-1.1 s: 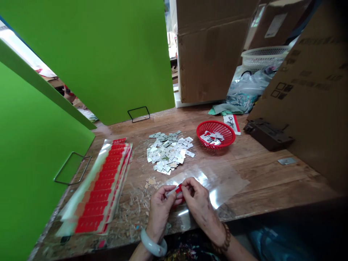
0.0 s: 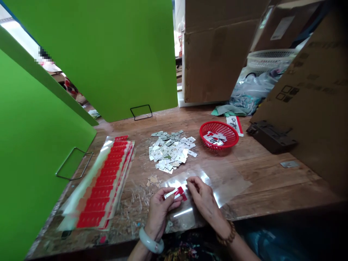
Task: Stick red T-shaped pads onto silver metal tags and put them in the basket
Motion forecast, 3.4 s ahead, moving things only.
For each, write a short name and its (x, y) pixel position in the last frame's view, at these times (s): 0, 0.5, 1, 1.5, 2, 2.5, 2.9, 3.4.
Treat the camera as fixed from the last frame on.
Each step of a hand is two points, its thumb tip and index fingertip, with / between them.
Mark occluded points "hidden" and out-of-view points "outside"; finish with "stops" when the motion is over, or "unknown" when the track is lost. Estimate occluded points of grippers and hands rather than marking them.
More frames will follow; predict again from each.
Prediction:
silver metal tag: (173, 194) (171, 196) (172, 195) (184, 186) hidden hidden hidden hidden
red T-shaped pad: (182, 194) (179, 195) (178, 195) (189, 185) hidden hidden hidden hidden
left hand: (178, 193)/(175, 189) (177, 195)/(175, 191) (178, 192)/(175, 189) (180, 185)/(178, 181) (159, 191)/(161, 186) (176, 205)/(177, 191) (175, 208)/(176, 191) (181, 206)/(179, 190)
right hand: (188, 183)/(186, 184) (179, 184)/(182, 196) (179, 190)/(181, 195) (191, 181)/(193, 185) (205, 165)/(205, 161) (186, 197)/(181, 199) (186, 197)/(184, 199) (186, 195)/(184, 202)

